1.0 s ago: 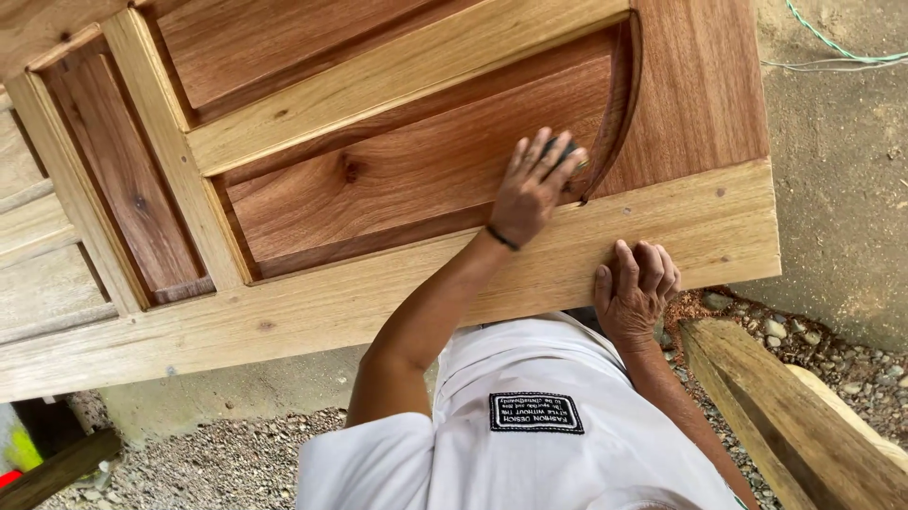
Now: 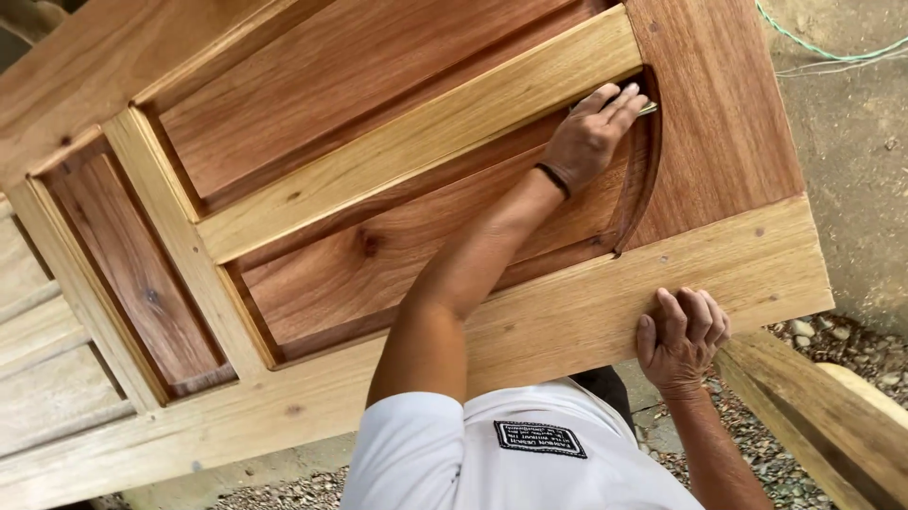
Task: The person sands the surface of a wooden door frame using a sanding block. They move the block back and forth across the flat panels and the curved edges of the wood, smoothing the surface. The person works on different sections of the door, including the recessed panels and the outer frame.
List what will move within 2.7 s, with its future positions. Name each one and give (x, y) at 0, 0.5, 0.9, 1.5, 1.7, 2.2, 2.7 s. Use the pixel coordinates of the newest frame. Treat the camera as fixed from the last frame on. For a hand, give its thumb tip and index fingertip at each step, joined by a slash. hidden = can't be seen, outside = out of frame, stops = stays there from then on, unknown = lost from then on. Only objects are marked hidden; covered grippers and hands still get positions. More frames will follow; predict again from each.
dark sanding block: (624, 103) (549, 128) (509, 145) (450, 172) (560, 124) (477, 159) (503, 148)
left hand: (608, 123)/(634, 103) (552, 144)/(574, 126) (520, 158)/(542, 143) (459, 179)/(480, 166) (560, 139)/(585, 126) (480, 169)/(507, 157) (500, 158)/(529, 148)

